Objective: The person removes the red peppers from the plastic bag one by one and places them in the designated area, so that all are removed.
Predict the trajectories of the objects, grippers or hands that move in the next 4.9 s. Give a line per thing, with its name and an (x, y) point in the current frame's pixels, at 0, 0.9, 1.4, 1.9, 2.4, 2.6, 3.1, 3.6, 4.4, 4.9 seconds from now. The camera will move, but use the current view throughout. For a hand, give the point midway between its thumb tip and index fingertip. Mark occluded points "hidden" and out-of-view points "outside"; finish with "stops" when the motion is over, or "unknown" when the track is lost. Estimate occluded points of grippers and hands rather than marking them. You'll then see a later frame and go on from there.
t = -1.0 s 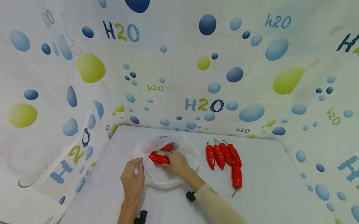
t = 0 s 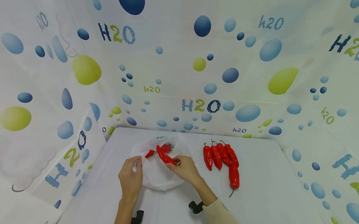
red pepper: (165, 157) (185, 156) (195, 159) (206, 163) (216, 167) (218, 169) (222, 172) (226, 173) (224, 174) (223, 177)
right hand: (165, 163) (181, 163) (191, 166) (203, 170) (212, 175) (215, 176) (220, 180) (225, 183) (225, 182) (217, 173)

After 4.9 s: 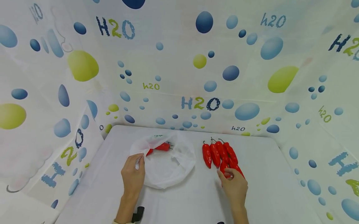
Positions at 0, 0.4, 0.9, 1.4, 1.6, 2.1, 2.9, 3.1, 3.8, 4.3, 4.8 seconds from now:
right hand: (217, 171) (205, 166) (197, 163) (186, 158) (180, 157) (167, 154) (160, 152) (159, 151) (159, 149) (161, 152) (163, 151)

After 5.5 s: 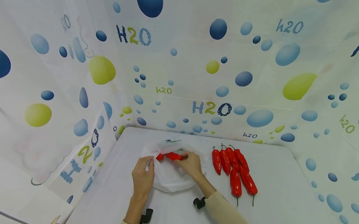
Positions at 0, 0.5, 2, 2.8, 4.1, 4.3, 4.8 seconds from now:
red pepper: (173, 156) (175, 158) (188, 163) (198, 168) (217, 177) (219, 178) (224, 181)
right hand: (174, 159) (175, 162) (189, 170) (199, 175) (216, 185) (218, 186) (223, 188)

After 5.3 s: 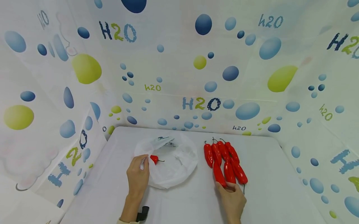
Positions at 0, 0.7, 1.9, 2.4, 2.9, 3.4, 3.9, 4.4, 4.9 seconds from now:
right hand: (218, 182) (223, 185) (221, 183) (217, 175) (200, 165) (187, 159) (173, 158) (160, 163) (154, 163)

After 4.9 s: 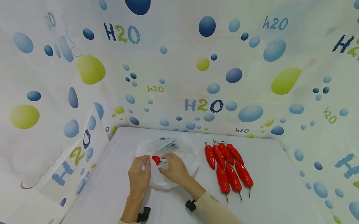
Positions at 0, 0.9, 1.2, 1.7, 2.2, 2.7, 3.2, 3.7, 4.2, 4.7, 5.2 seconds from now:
red pepper: (156, 160) (156, 160) (156, 160) (157, 161) (158, 161) (159, 160) (160, 160) (162, 159) (163, 159) (167, 158) (171, 158)
right hand: (156, 164) (153, 161) (153, 161) (154, 162) (156, 163) (158, 164) (161, 163) (162, 163) (164, 165) (168, 165) (171, 165)

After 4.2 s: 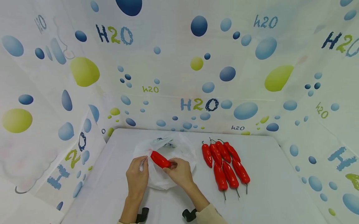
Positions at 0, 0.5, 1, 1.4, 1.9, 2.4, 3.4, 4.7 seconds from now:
red pepper: (160, 159) (163, 158) (167, 157) (174, 157) (183, 157) (190, 159) (203, 166) (218, 175)
right hand: (161, 165) (165, 164) (168, 164) (174, 165) (183, 165) (190, 167) (203, 174) (216, 186)

